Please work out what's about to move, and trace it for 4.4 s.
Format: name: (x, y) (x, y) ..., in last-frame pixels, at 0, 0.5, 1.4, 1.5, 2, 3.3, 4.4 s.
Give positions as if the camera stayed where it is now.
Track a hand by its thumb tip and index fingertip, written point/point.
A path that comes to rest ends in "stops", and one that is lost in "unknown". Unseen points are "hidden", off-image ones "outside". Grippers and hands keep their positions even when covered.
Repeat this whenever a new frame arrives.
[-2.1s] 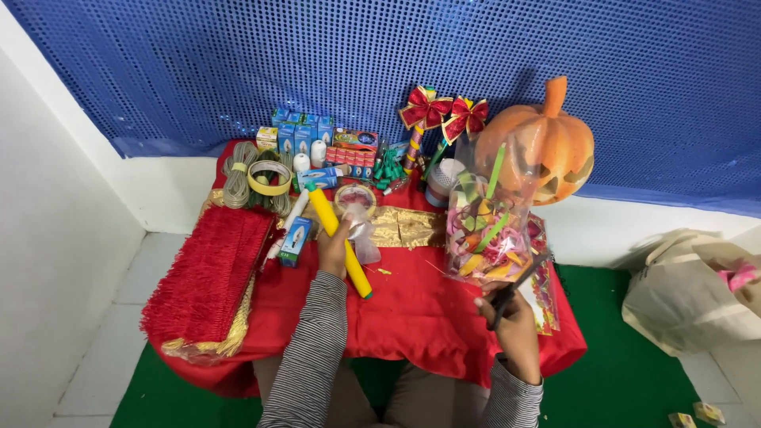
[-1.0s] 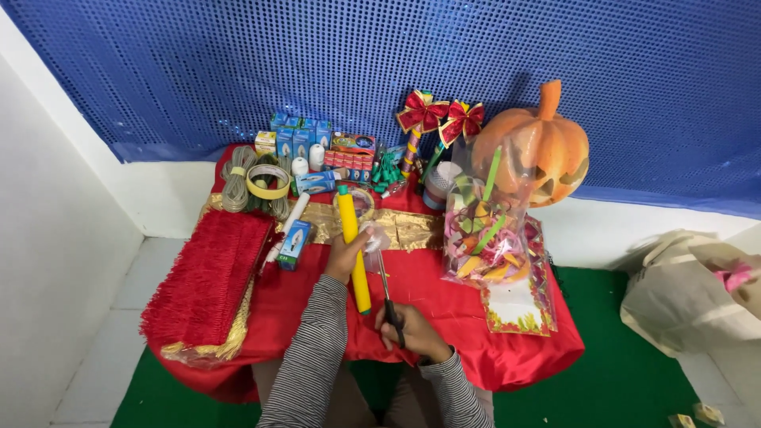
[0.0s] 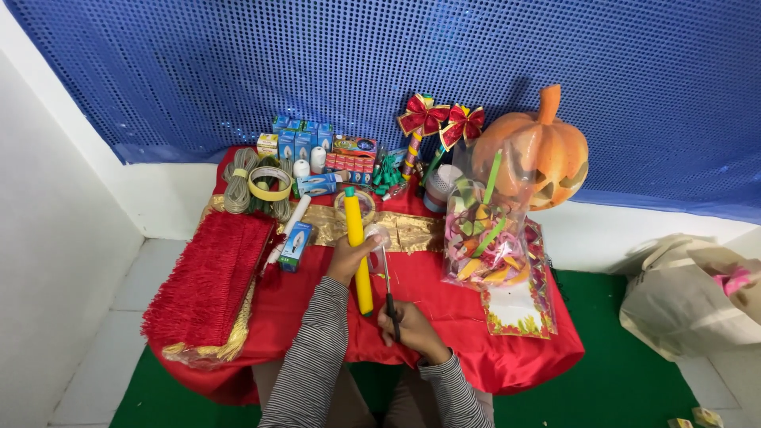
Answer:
black-handled scissors: (389, 292) (393, 291) (396, 276) (394, 277) (391, 277) (390, 273) (394, 268)
right hand: (378, 317)/(382, 325) (382, 312)/(383, 320) (390, 291)/(379, 302) (389, 296)/(378, 303) (386, 293)/(377, 304) (375, 299)/(383, 299) (388, 290)/(381, 295)

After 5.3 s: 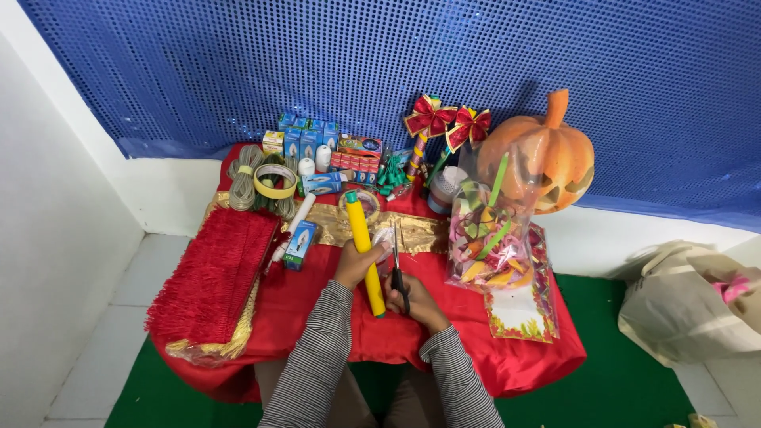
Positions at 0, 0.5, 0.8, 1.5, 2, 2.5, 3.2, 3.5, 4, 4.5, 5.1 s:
left hand: (386, 245)/(375, 253) (385, 246)/(376, 253) (386, 248)/(377, 254) (388, 251)/(378, 253) (390, 255)/(381, 260) stops

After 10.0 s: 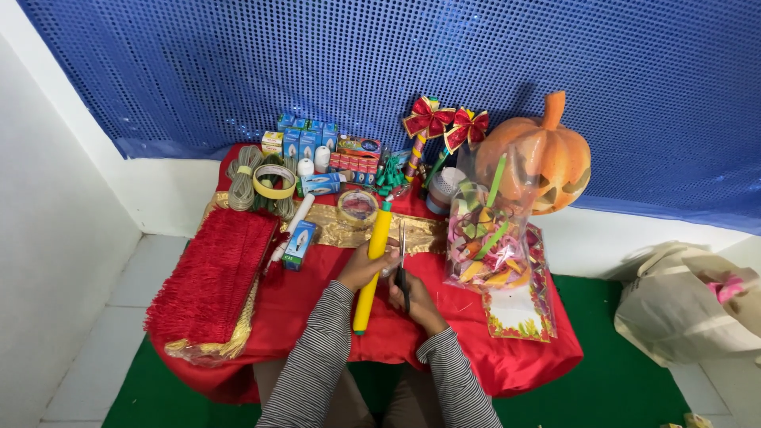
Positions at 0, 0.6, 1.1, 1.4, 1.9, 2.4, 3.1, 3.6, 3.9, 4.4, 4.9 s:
left hand: (397, 254)/(396, 245) (402, 258)/(391, 256) (391, 248)/(383, 247) stops
right hand: (390, 286)/(388, 291) (393, 281)/(391, 288) (387, 286)/(386, 289) (390, 287)/(388, 294) (391, 289)/(388, 295) (389, 292)/(388, 298) (393, 293)/(385, 301) (389, 297)/(385, 301) (384, 301)/(384, 301) (379, 301)/(384, 301) (376, 299)/(381, 299)

